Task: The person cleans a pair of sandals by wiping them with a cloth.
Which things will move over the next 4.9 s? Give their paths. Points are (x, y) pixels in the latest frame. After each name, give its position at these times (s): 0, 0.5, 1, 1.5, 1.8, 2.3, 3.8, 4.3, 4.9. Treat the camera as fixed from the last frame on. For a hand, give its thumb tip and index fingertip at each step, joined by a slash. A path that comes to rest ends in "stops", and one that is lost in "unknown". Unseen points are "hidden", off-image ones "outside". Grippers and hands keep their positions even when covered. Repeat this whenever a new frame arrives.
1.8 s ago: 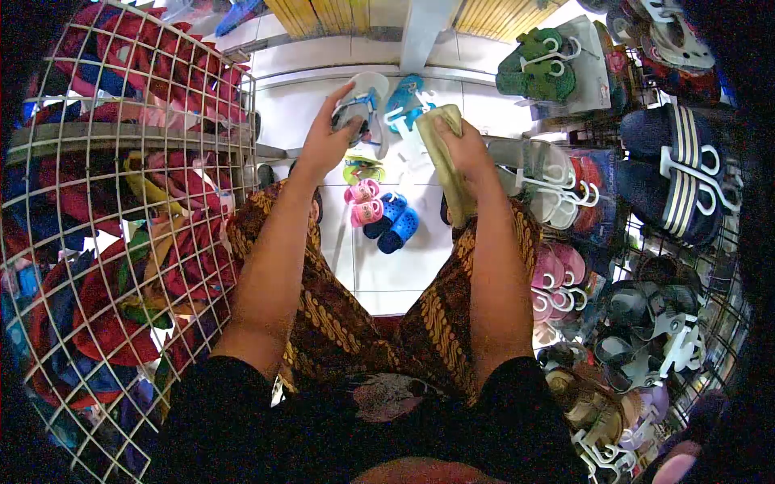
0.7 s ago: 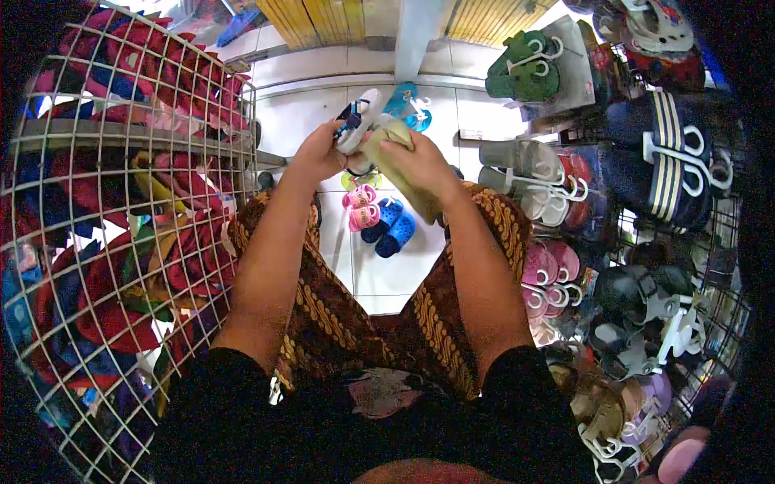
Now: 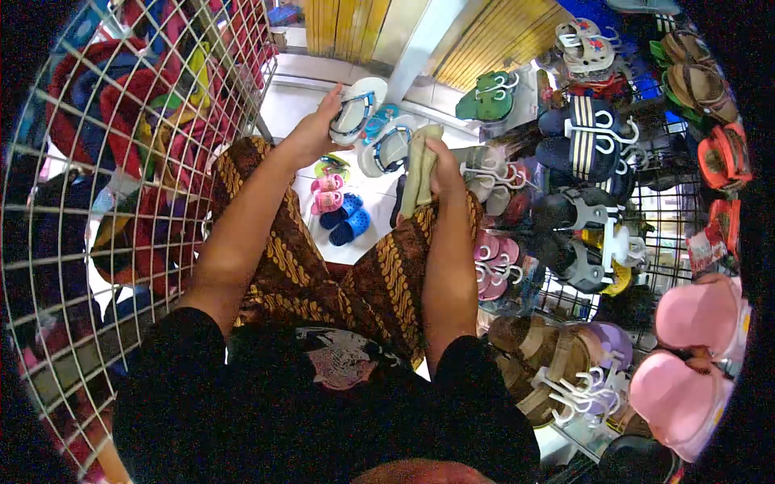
pair of gray sandals with blue straps: (373, 128) (353, 199) (336, 201) (342, 176) (346, 165) (341, 163) (315, 160) (321, 157) (330, 166)
pale yellow-green cloth: (419, 167) (414, 197) (403, 209) (400, 192) (399, 185) (384, 184) (366, 188) (374, 184) (375, 170)
left hand: (338, 96)/(345, 90) (301, 172)/(346, 177) (290, 161)/(328, 153) (298, 157)/(332, 163) (315, 162)/(331, 163) (319, 168)/(318, 159) (318, 178)/(297, 157) (317, 177)/(297, 153) (312, 184)/(307, 155)
right hand: (426, 139)/(414, 137) (414, 174)/(396, 168) (411, 180)/(390, 178) (413, 157)/(399, 161) (412, 152)/(401, 156) (377, 166)/(382, 160) (348, 177)/(361, 160) (362, 174)/(369, 160) (367, 169)/(377, 158)

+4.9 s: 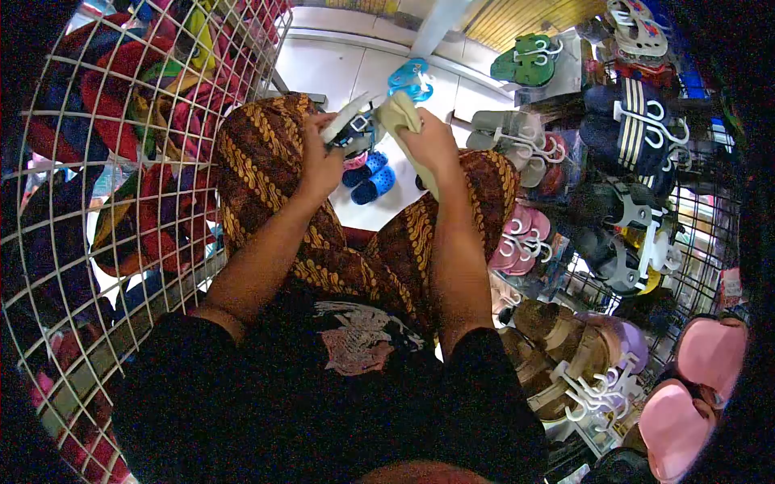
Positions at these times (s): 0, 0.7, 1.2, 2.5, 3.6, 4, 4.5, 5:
pair of gray sandals with blue straps: (355, 127) (370, 145) (373, 158) (379, 150) (375, 149) (368, 145) (377, 141) (380, 140)
pale yellow-green cloth: (406, 133) (416, 125) (415, 118) (417, 115) (415, 139) (406, 130) (412, 123) (409, 121)
left hand: (334, 147)/(329, 116) (353, 153)/(343, 125) (356, 157)/(352, 136) (361, 152)/(359, 131) (356, 130)/(366, 133) (345, 127)/(356, 136) (357, 129)/(360, 141) (365, 130)/(368, 140)
right hand: (397, 132)/(408, 119) (412, 122)/(420, 109) (416, 131)/(424, 116) (416, 117)/(426, 99) (400, 122)/(403, 113) (389, 121)/(398, 111) (394, 118)/(396, 114) (396, 114)/(401, 109)

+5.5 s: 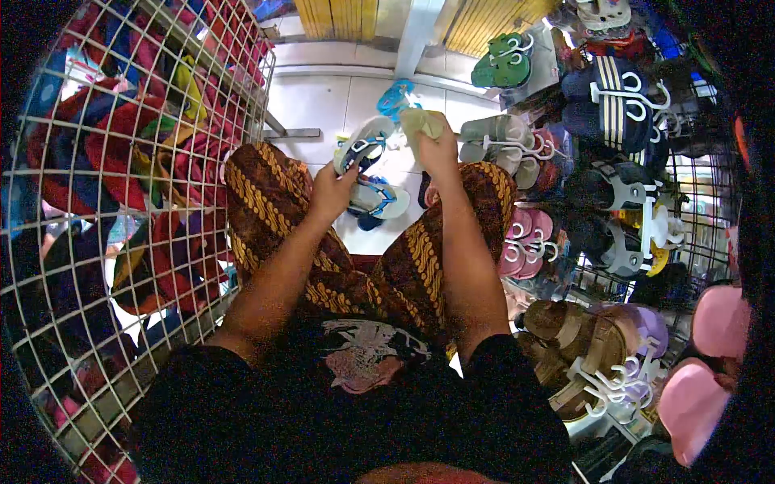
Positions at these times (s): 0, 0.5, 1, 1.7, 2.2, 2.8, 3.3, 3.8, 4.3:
pair of gray sandals with blue straps: (369, 173) (369, 182) (369, 178) (370, 194) (369, 178) (371, 177) (368, 186) (370, 185) (337, 111)
pale yellow-green cloth: (419, 129) (409, 142) (411, 137) (364, 152) (407, 127) (409, 119) (389, 129) (412, 120) (417, 143)
left hand: (356, 169)/(353, 166) (364, 181)/(359, 168) (362, 179)/(355, 168) (355, 175)/(351, 171) (358, 177)/(356, 171) (357, 170)/(355, 171) (355, 170)/(354, 172) (350, 169)/(351, 176) (319, 120)/(326, 123)
right hand: (413, 131)/(421, 114) (401, 151)/(394, 133) (411, 138)/(416, 123) (347, 173)/(348, 137) (405, 132)/(412, 113) (412, 134)/(422, 116) (393, 139)/(403, 119) (407, 128)/(418, 112) (426, 124)/(416, 120)

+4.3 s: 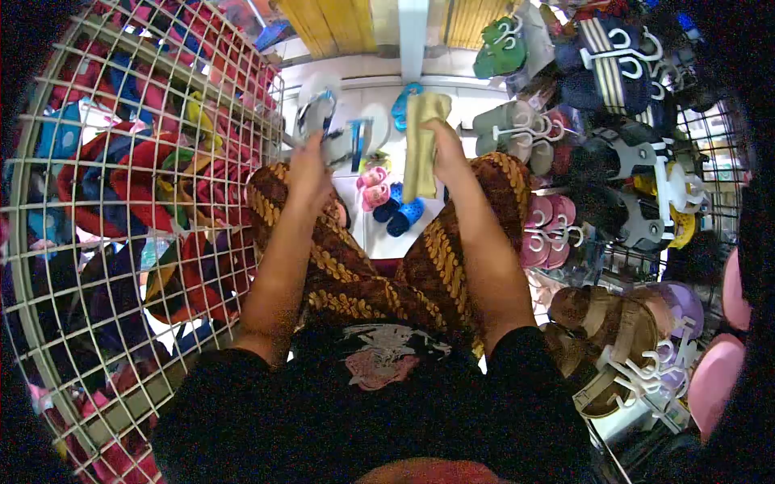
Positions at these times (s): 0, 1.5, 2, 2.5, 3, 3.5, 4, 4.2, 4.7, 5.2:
pair of gray sandals with blue straps: (337, 123) (365, 118) (364, 115) (367, 115) (369, 115) (370, 120) stops
pale yellow-green cloth: (421, 143) (414, 139) (401, 161) (406, 159) (405, 163) (411, 156) (418, 159) (417, 158) (415, 146) (414, 132)
left hand: (321, 134)/(329, 136) (364, 131)/(369, 128) (374, 131)/(374, 125) (373, 133)/(373, 128) (370, 131)/(371, 128) (366, 132)/(368, 130) (371, 134)/(372, 130) (370, 134)/(372, 130) (366, 131)/(365, 127) (368, 132)/(366, 125)
right hand: (426, 123)/(417, 121) (405, 120)/(409, 116) (387, 139)/(401, 134) (391, 140)/(400, 136) (396, 134)/(403, 135) (404, 128)/(409, 127) (398, 138)/(405, 133) (401, 134)/(408, 132) (402, 132)/(411, 127) (411, 126)/(421, 121)

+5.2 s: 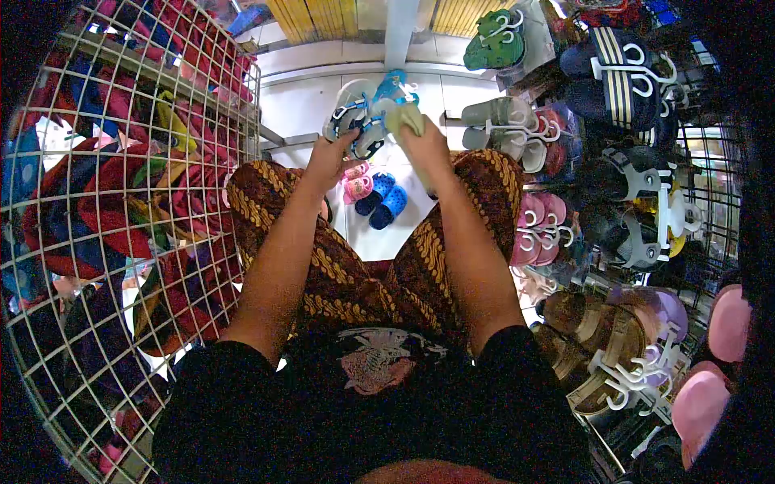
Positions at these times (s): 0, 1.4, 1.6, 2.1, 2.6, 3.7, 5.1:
pair of gray sandals with blue straps: (360, 119) (362, 119) (360, 118) (365, 125) (368, 120) (365, 128) (350, 136)
pale yellow-green cloth: (408, 131) (414, 143) (411, 147) (411, 157) (415, 147) (397, 160) (406, 145)
left hand: (358, 130)/(356, 122) (359, 130)/(356, 120) (353, 128)/(357, 124) (353, 132)/(366, 133) (353, 129)/(367, 135) (343, 122)/(351, 127) (334, 122)/(332, 119)
right hand: (405, 124)/(415, 118) (405, 124)/(415, 121) (400, 125)/(408, 121) (392, 134)/(398, 129) (404, 124)/(410, 120) (381, 154)/(388, 143) (390, 122)/(397, 124)

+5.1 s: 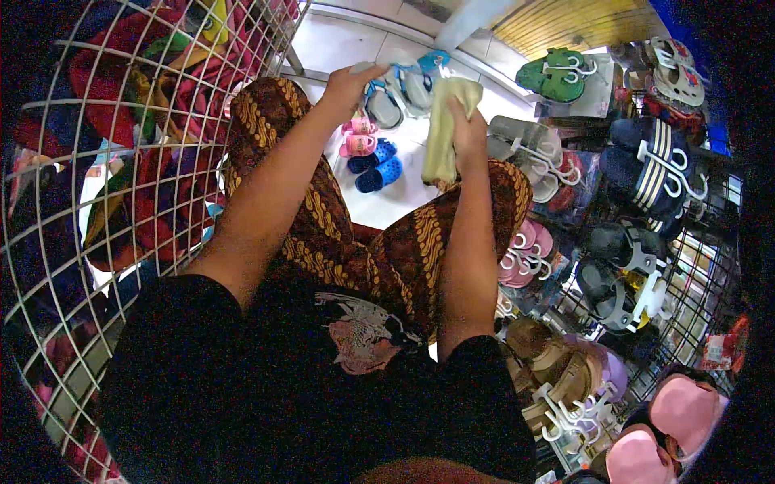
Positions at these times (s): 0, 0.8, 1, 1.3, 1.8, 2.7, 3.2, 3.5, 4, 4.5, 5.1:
pair of gray sandals with blue straps: (395, 94) (393, 80) (390, 76) (393, 73) (394, 80) (394, 84) (398, 83) (407, 88) (385, 82) (395, 103) (396, 81)
pale yellow-green cloth: (447, 128) (420, 146) (413, 146) (418, 142) (438, 138) (433, 145) (428, 141) (434, 142) (444, 135) (434, 155) (442, 143)
left hand: (387, 74)/(383, 70) (378, 79)/(369, 60) (380, 87)/(365, 68) (372, 64)/(367, 62) (378, 64)/(375, 64) (386, 66)/(382, 68) (389, 66)/(387, 71) (399, 74)/(395, 78) (371, 83)/(363, 68) (397, 90)/(386, 91) (375, 60)/(374, 66)
right hand: (445, 100)/(445, 104) (412, 117)/(419, 110) (407, 118)/(413, 110) (417, 113)/(420, 112) (448, 106)/(452, 104) (438, 113)/(452, 116) (434, 112)/(433, 108) (439, 113)/(442, 110) (455, 108)/(454, 106) (435, 129)/(448, 120) (443, 115)/(437, 112)

